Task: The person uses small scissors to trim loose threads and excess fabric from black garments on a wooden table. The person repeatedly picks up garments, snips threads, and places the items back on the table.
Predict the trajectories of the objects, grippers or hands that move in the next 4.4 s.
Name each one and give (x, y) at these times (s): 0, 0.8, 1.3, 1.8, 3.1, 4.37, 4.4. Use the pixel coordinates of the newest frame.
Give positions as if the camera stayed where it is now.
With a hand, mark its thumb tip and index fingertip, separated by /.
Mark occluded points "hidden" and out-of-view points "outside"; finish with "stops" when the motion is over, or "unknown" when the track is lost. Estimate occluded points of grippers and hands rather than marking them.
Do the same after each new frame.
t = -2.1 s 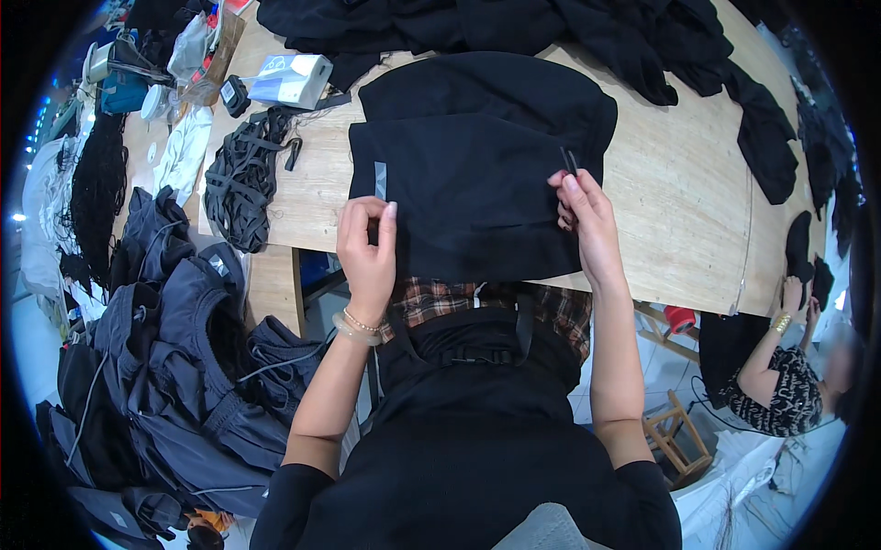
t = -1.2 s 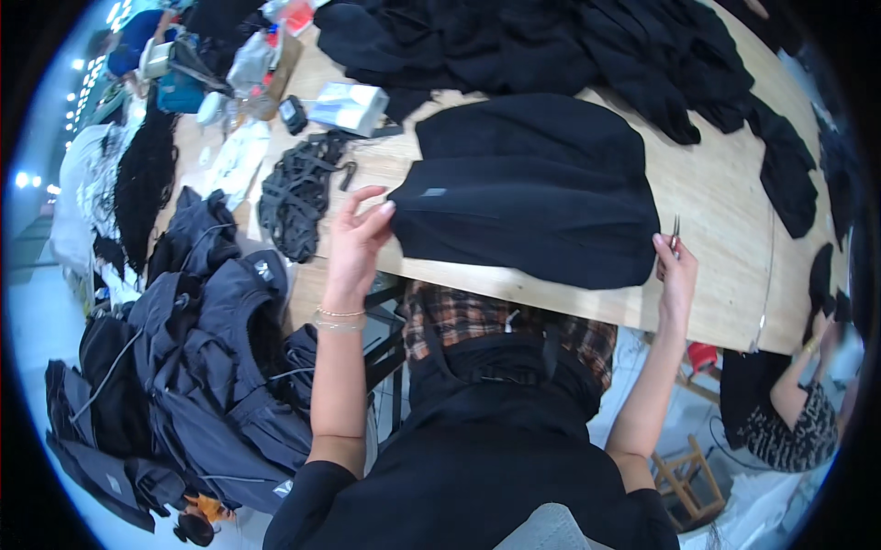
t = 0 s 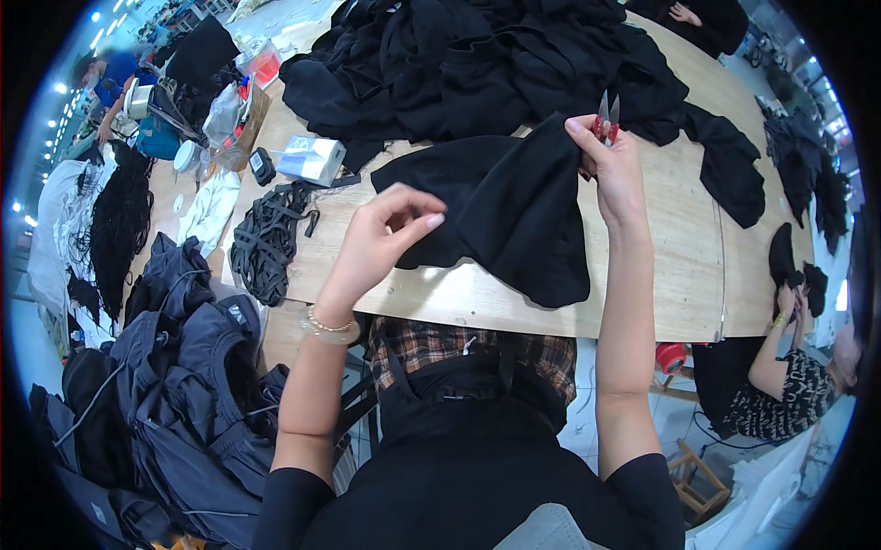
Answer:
black shorts with grey logo: (502, 209) (480, 212) (473, 212) (479, 219) (473, 212) (475, 222) (475, 222)
small red-handled thread scissors: (607, 121) hidden hidden (547, 260) (506, 217) (592, 226) (591, 226)
left hand: (440, 225)/(440, 216) (441, 217)/(470, 248) (379, 210)/(383, 214) (396, 204)/(410, 204) (443, 228)/(422, 192) (243, 218)/(230, 221) (230, 214)/(215, 216)
right hand: (570, 122)/(570, 130) (510, 203)/(519, 203) (490, 291)/(495, 285) (516, 263)/(520, 256) (465, 217)/(470, 193) (576, 217)/(577, 238) (573, 216)/(574, 236)

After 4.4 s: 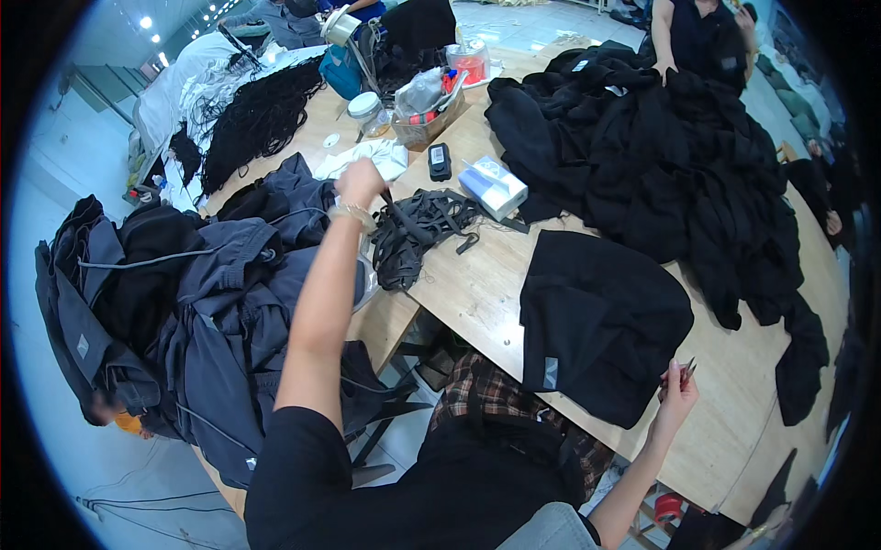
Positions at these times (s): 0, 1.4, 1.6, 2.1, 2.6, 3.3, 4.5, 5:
small red-handled thread scissors: (684, 375) (694, 456) (686, 453) (637, 372) (630, 394) (613, 319) (627, 362) (641, 347)
grey drawstring: (388, 201) (701, 96) hidden hidden hidden hidden hidden hidden
left hand: (386, 186)/(370, 179) outside (681, 155)/(673, 149) (522, 389)/(516, 386) (515, 336)/(511, 339) (533, 308)/(541, 313) (565, 314)/(573, 318) (585, 332)/(584, 321)
right hand: (676, 360)/(668, 376) (689, 439)/(678, 446) (682, 433)/(672, 441) (621, 362)/(617, 370) (614, 381)/(611, 390) (592, 312)/(587, 335) (593, 348)/(614, 321) (605, 336)/(610, 338)

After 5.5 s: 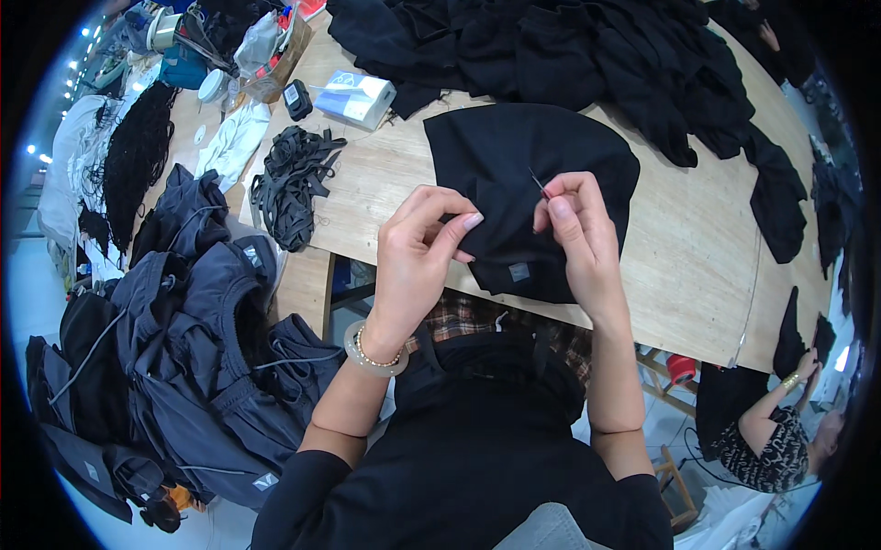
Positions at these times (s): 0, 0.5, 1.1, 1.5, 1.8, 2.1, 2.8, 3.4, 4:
small red-handled thread scissors: (545, 192) (512, 221) (507, 222) (509, 222) (505, 223) (549, 235) (606, 200) (596, 163) (560, 212)
left hand: (474, 217)/(477, 213) (463, 214)/(470, 210) (464, 215)/(469, 213) (461, 214)/(467, 211) (464, 215)/(468, 213) (424, 205)/(440, 202) (537, 294)/(516, 281) (504, 217)/(513, 229) (493, 205)/(504, 226)
right hand: (536, 207)/(544, 200) (505, 236)/(524, 216) (500, 235)/(519, 217) (501, 235)/(521, 217) (497, 234)/(516, 217) (502, 238)/(524, 225) (572, 205)/(569, 203) (564, 185)/(565, 174) (526, 211)/(533, 197)

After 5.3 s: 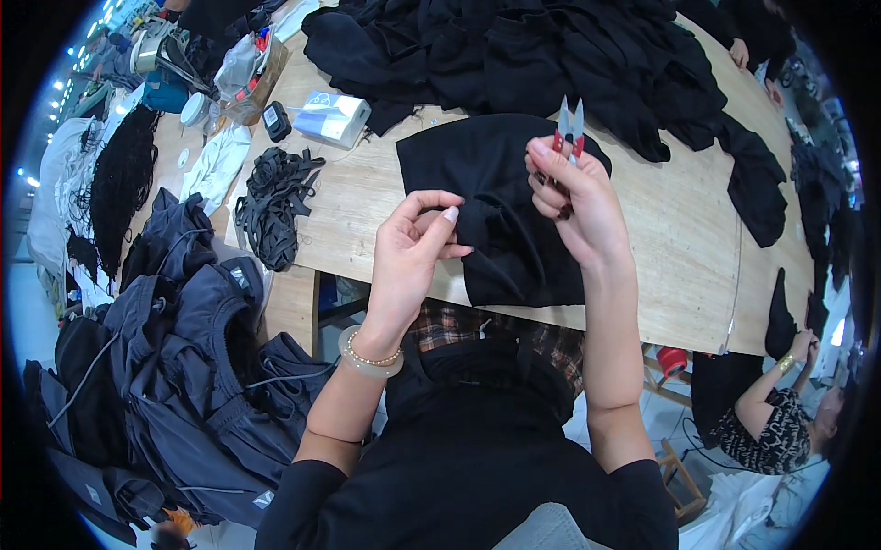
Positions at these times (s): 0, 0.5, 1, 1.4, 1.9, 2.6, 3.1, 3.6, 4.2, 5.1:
small red-handled thread scissors: (569, 135) (527, 199) (484, 167) (486, 210) (477, 187) (492, 216) (489, 218) (490, 218) (491, 215) (510, 177)
left hand: (456, 211)/(461, 202) (450, 214)/(448, 186) (459, 222)/(460, 213) (444, 202)/(448, 201) (455, 213)/(459, 210) (449, 207)/(454, 209) (452, 207)/(455, 210) (451, 208)/(455, 211) (447, 205)/(451, 209) (345, 201)/(345, 193)
right hand: (540, 143)/(530, 157) (488, 207)/(487, 174) (467, 181)/(482, 178) (459, 229)/(466, 207) (451, 197)/(465, 187) (480, 225)/(496, 211) (474, 227)/(494, 213) (476, 227)/(495, 215) (478, 226)/(495, 212) (486, 188)/(484, 195)

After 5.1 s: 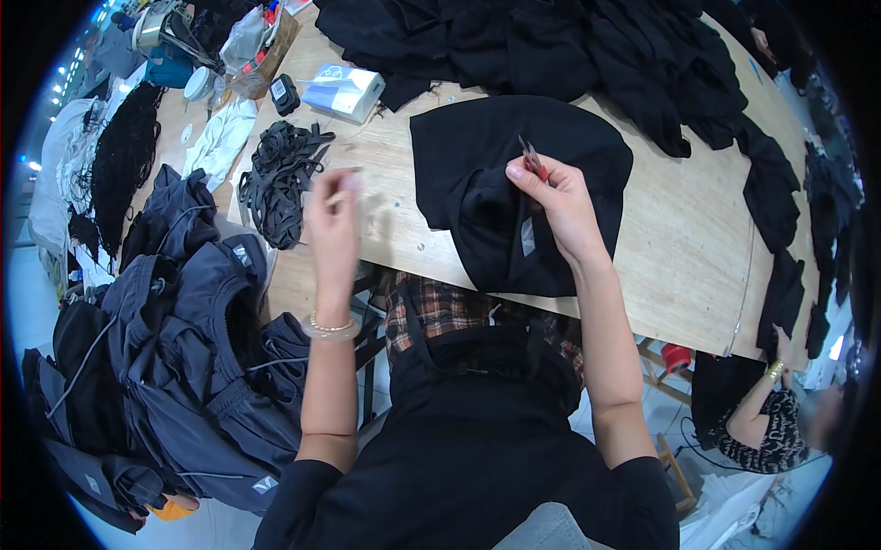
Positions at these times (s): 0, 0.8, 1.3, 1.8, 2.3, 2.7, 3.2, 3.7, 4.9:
black shorts with grey logo: (516, 190) (520, 188) (521, 191) (547, 193) (556, 128) (572, 123) (545, 128) (531, 193) (502, 196)
small red-handled thread scissors: (533, 161) (612, 185) (648, 250) (709, 236) (776, 166) (815, 223) (766, 140) (663, 215) (609, 212)
left hand: (355, 179)/(356, 170) (418, 168)/(414, 165) (410, 216)/(398, 215) (378, 182)/(377, 169) (288, 55)/(297, 50) (177, 95)/(186, 67) outside (474, 257)/(455, 234) (545, 228)/(547, 220)
right hand: (507, 170)/(504, 178) (584, 202)/(596, 195) (631, 238)/(625, 255) (673, 221)/(676, 224) (752, 145)/(746, 156) (794, 207)/(791, 192) (737, 131)/(732, 110) (645, 206)/(643, 210) (594, 206)/(582, 210)

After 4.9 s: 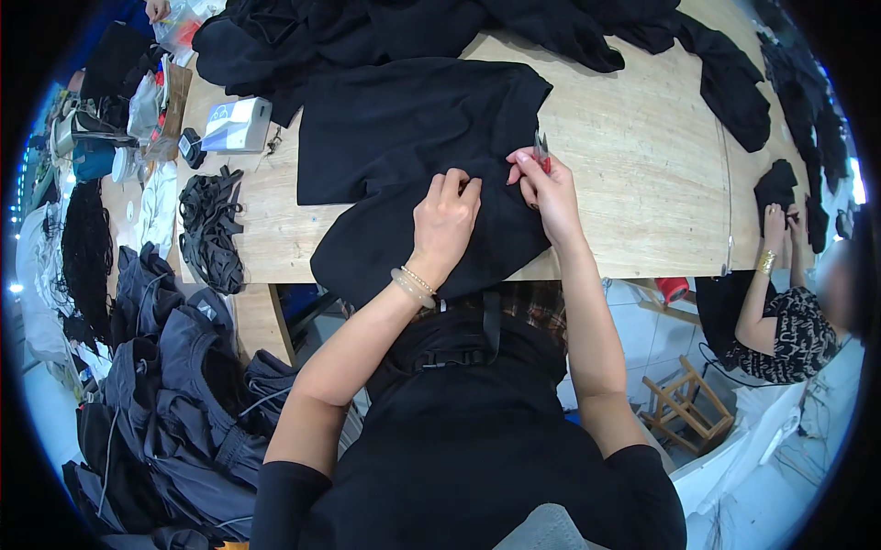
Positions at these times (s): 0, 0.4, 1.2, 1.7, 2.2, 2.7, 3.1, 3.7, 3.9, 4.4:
small red-handled thread scissors: (542, 154) (518, 168) (503, 168) (492, 171) (523, 163) (498, 174) (495, 171) (617, 205) (605, 207) (571, 200)
left hand: (475, 192)/(475, 183) (473, 186)/(473, 176) (468, 178)/(468, 172) (465, 175)/(464, 169) (470, 188)/(470, 177) (468, 185)/(469, 176) (464, 178)/(463, 175) (333, 230)/(342, 226) (329, 263)/(316, 260) (320, 265)/(308, 268)
right hand: (523, 152)/(512, 160) (511, 171)/(524, 163) (497, 176)/(508, 164) (487, 178)/(499, 166) (516, 172)/(528, 158) (495, 181)/(507, 169) (493, 174)/(505, 162) (590, 195)/(587, 208) (578, 203)/(574, 208) (548, 209)/(554, 209)

